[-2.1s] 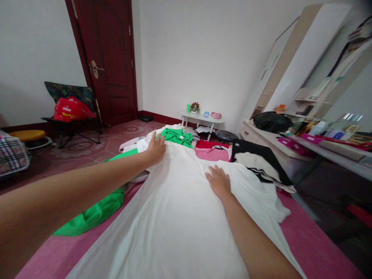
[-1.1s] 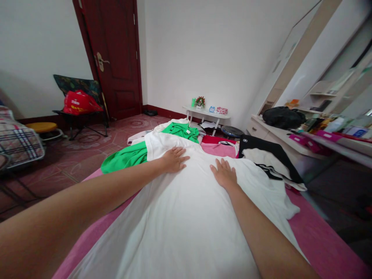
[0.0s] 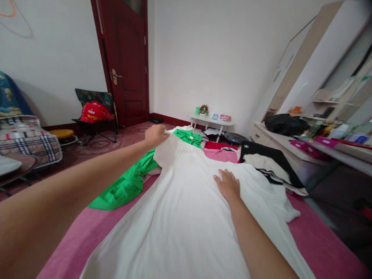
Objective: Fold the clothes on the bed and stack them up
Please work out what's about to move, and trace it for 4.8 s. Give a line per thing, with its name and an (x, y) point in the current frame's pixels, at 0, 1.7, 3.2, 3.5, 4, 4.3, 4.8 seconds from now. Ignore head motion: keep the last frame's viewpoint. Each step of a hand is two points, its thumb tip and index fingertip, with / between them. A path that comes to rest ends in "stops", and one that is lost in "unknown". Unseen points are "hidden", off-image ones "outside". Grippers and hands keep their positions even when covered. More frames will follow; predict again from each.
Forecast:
white T-shirt with blue lettering: (195, 209) (225, 218) (206, 200) (202, 200) (205, 200) (201, 202) (205, 198)
left hand: (169, 135)/(166, 133) (219, 226)/(222, 227) (191, 161)/(189, 159) (182, 165)/(183, 154) (183, 180)/(186, 177) (157, 213)/(153, 217) (147, 227)/(144, 229)
right hand: (216, 175)/(220, 170) (231, 171)/(233, 167) (208, 131)/(207, 130) (193, 151)/(194, 147) (208, 276)/(199, 250) (197, 246)/(182, 228) (186, 214)/(176, 214)

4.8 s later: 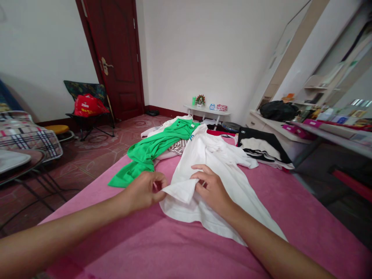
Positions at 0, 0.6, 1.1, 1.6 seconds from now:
white T-shirt with blue lettering: (212, 169) (210, 178) (212, 178) (215, 178)
left hand: (167, 193)/(164, 195) (151, 203)/(172, 199) (162, 234)/(185, 211) (172, 227)/(186, 209)
right hand: (197, 183)/(188, 183) (272, 223)/(251, 206) (265, 243)/(247, 235) (201, 219)/(193, 216)

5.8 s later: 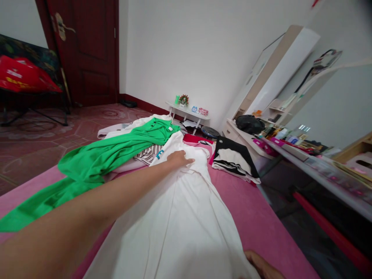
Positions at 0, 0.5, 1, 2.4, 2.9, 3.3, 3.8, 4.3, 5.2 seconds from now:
white T-shirt with blue lettering: (183, 209) (188, 211) (174, 192) (180, 186) (171, 202) (162, 226) (156, 248) (159, 231) (169, 200)
left hand: (194, 161)/(186, 154) (197, 150)/(198, 148) (178, 150)/(180, 148) (175, 153)/(177, 144) (174, 153)/(175, 144) (176, 167)/(181, 155) (208, 237)/(199, 232) (195, 206)/(198, 193) (124, 196)/(150, 193)

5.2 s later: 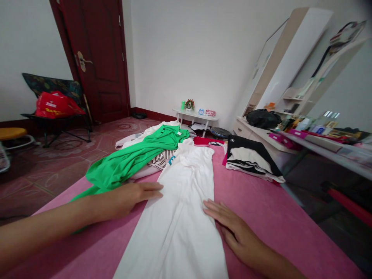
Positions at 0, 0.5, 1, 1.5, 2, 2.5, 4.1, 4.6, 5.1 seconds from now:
white T-shirt with blue lettering: (185, 203) (189, 213) (198, 216) (197, 211) (196, 212) (197, 205) (203, 196) (215, 188) (253, 149)
left hand: (143, 200)/(166, 197) outside unknown
right hand: (220, 226)/(204, 210) outside (230, 199)/(225, 197) (224, 207)/(223, 201) (220, 181)/(220, 181) (215, 171)/(216, 169) (221, 192)/(226, 182) (216, 182)/(213, 179) (252, 146)/(252, 148)

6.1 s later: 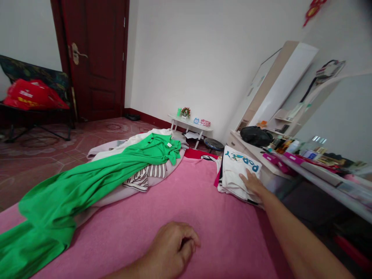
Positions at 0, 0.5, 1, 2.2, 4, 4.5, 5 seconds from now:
white T-shirt with blue lettering: (239, 172) (245, 177) stops
green long-sleeved shirt: (90, 178) (90, 178) (90, 178) (191, 249) (258, 271) (214, 213) (180, 217)
left hand: (188, 245)/(200, 248) (186, 249)/(199, 252) (173, 232)/(185, 225) outside unknown
right hand: (240, 173)/(246, 169) (237, 196)/(249, 190) (220, 205)/(223, 198) (228, 198)/(218, 198) (364, 204)/(311, 181) (338, 191)/(314, 174) (254, 197)/(252, 174)

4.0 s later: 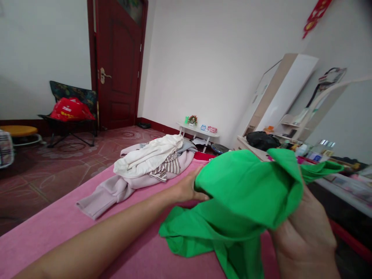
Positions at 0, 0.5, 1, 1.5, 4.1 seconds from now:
green long-sleeved shirt: (241, 198) (219, 184) (198, 185) (181, 208) (175, 262)
right hand: (291, 163)/(268, 154) (291, 163)/(282, 156) (246, 174)/(247, 163) (195, 258)/(188, 245) outside/(238, 270)

